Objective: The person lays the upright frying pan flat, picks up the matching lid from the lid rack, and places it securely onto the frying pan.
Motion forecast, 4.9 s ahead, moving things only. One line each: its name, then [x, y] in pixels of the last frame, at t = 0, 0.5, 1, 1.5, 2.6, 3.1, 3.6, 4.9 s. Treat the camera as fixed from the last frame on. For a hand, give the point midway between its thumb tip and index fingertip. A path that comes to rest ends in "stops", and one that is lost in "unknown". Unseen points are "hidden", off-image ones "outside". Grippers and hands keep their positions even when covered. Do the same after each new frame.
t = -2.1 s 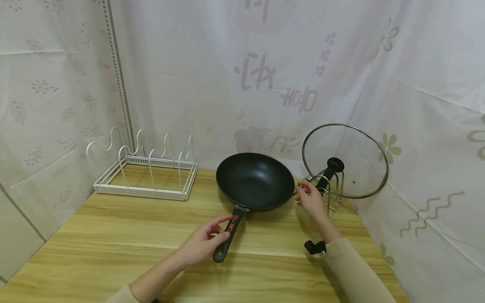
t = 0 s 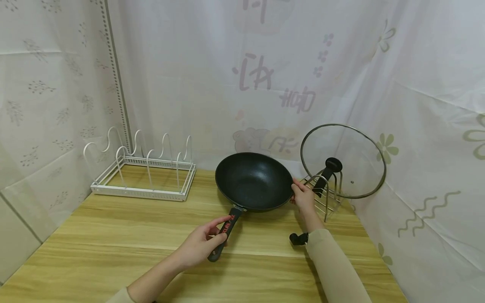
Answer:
left hand: [223, 226] [219, 225] [215, 224] [210, 222] [196, 215] [192, 213] [190, 211] [183, 207]
right hand: [288, 182] [288, 183] [287, 184] [286, 185] [283, 189] [282, 191] stops

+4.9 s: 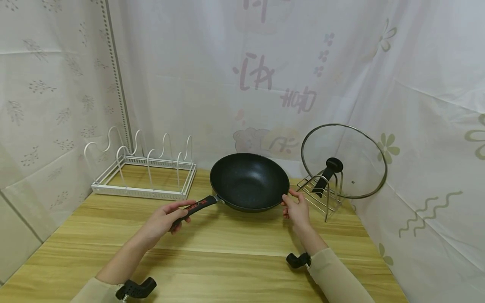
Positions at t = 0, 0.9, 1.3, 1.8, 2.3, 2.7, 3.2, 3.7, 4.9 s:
right hand: [281, 194] [280, 195] [279, 196] [279, 196] [286, 194] [295, 186] [327, 172] [340, 177] [327, 174]

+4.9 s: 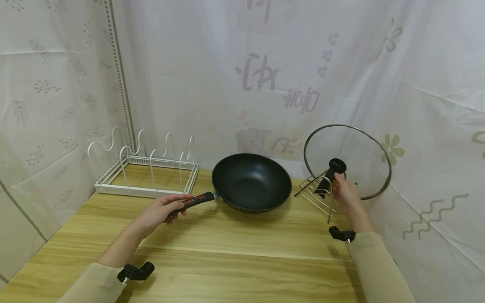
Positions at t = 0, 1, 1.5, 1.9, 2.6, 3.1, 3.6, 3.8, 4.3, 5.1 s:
glass lid with black handle: [347, 162] [347, 162] [347, 162] [347, 162] [348, 161] [351, 156] [354, 152] [357, 150] [364, 141] [375, 128]
right hand: [330, 175] [319, 172] [319, 171] [319, 172] [322, 171] [325, 167] [328, 163] [329, 162] [334, 156] [341, 147]

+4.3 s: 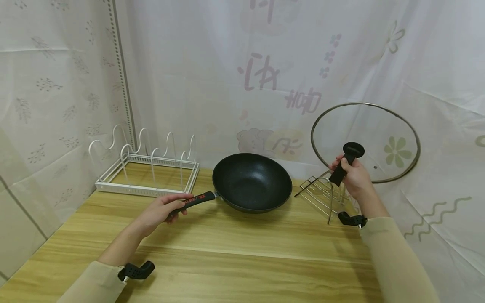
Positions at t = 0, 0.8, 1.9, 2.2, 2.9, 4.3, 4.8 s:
glass lid with black handle: [365, 143] [376, 130] [359, 123] [349, 128] [324, 139] [293, 156] [286, 163]
right hand: [335, 157] [343, 148] [331, 141] [328, 143] [310, 150] [287, 158] [280, 163]

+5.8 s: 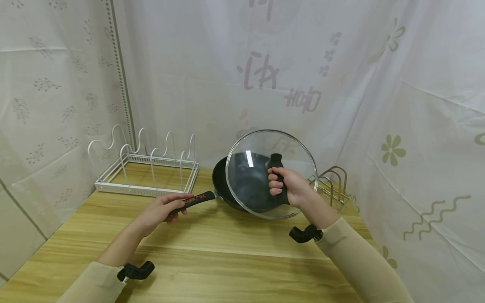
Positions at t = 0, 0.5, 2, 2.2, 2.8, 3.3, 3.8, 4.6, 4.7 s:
glass lid with black handle: [271, 174] [266, 178] [259, 176] [257, 175] [256, 177] [255, 178] stops
right hand: [266, 169] [260, 170] [252, 165] [251, 164] [248, 164] [246, 165] stops

